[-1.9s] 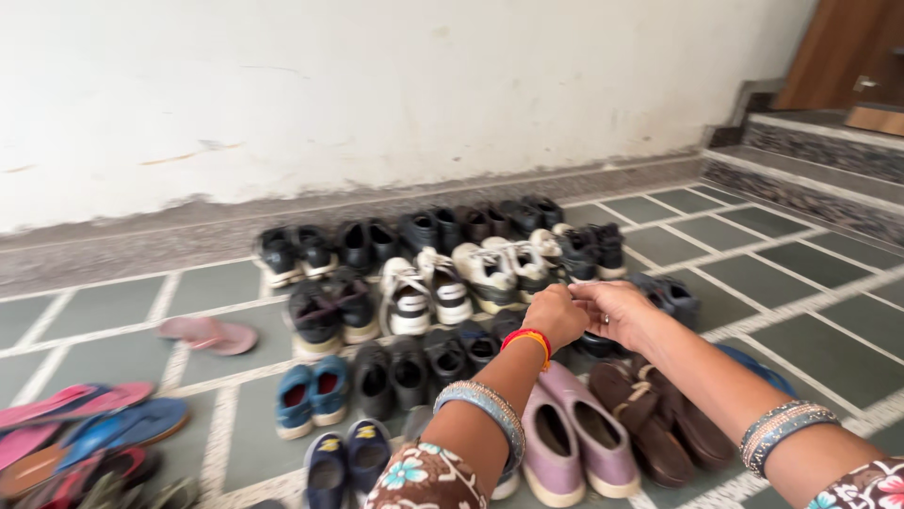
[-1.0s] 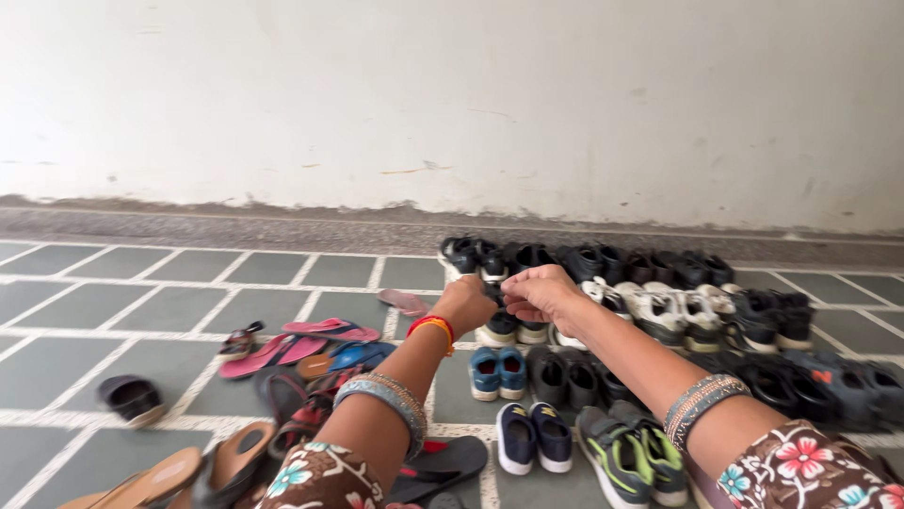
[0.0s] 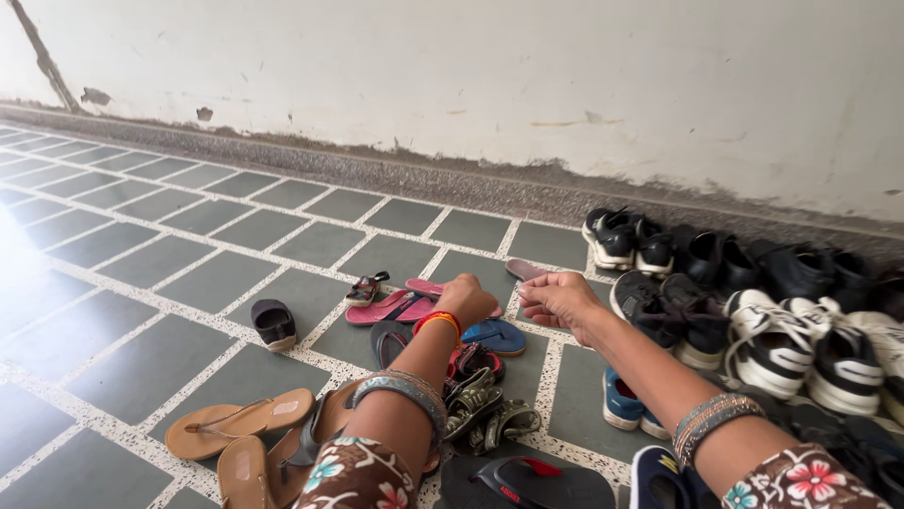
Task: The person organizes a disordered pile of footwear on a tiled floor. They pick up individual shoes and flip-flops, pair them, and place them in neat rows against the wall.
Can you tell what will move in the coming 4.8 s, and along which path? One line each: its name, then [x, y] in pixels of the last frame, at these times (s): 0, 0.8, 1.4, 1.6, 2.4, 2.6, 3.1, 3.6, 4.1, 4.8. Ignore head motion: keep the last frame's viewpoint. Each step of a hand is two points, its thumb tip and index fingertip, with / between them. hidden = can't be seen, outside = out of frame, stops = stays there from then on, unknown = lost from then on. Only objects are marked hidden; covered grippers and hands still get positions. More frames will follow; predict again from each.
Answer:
blue flip-flop with tan heel: [487, 336] [487, 336] [489, 333] [494, 329] [560, 267] [576, 268] [682, 259] [871, 263] outside outside
left hand: [487, 302]/[472, 296] [513, 342]/[494, 331] [499, 345]/[494, 342] [504, 335]/[502, 332] [563, 269]/[557, 273] [582, 256]/[575, 261] [678, 278]/[653, 267] [873, 302]/[790, 275] outside outside
right hand: [521, 289]/[523, 293] [523, 328]/[520, 328] [528, 335]/[524, 334] [529, 335]/[525, 335] [558, 325]/[557, 326] [593, 330]/[594, 326] [693, 296]/[692, 299] [882, 308]/[894, 316] outside outside

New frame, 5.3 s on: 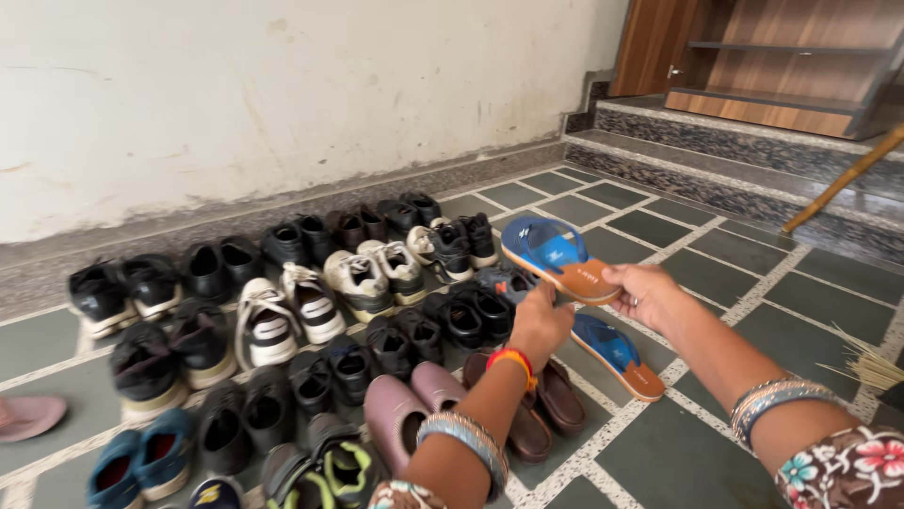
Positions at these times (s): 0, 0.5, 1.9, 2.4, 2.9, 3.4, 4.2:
blue flip-flop with tan heel: [559, 259] [586, 316] [577, 354] [580, 344] [576, 351] [573, 350] [575, 373]
blue flip-flop with tan heel: [616, 355] [616, 355] [611, 346] [608, 345] [601, 337] stops
left hand: [572, 305]/[556, 286] [610, 361]/[594, 340] [599, 383]/[580, 364] [599, 380]/[585, 363] [597, 381]/[582, 363] [593, 376]/[578, 359] [514, 315]/[510, 307]
right hand: [605, 269]/[603, 270] [623, 329]/[623, 330] [618, 396]/[629, 387] [634, 397]/[637, 398] [607, 389]/[612, 399] [611, 379]/[615, 384] [504, 297]/[505, 303]

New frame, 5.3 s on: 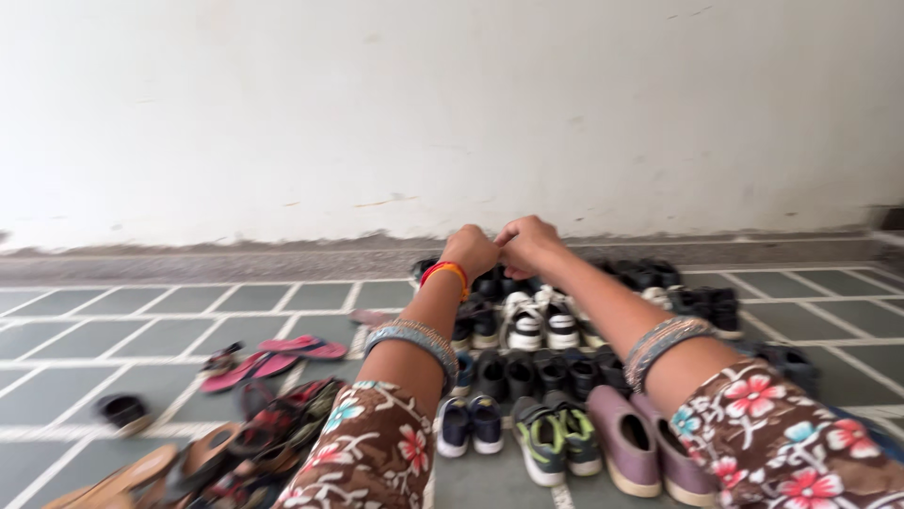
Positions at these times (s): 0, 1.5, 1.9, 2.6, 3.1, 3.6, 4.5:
black flip-flop with red strap accents: hidden [350, 434] [350, 434] [366, 448] [364, 438] [332, 380] [381, 344]
left hand: [496, 248]/[480, 247] [308, 363]/[302, 358] [320, 397]/[320, 391] [330, 420]/[327, 420] [312, 418]/[310, 414] [298, 396]/[299, 389] [388, 356]/[368, 347]
right hand: [494, 255]/[497, 252] [319, 345]/[319, 343] [345, 377]/[344, 375] [366, 427]/[357, 427] [368, 422]/[363, 413] [344, 373]/[349, 363] [399, 330]/[407, 319]

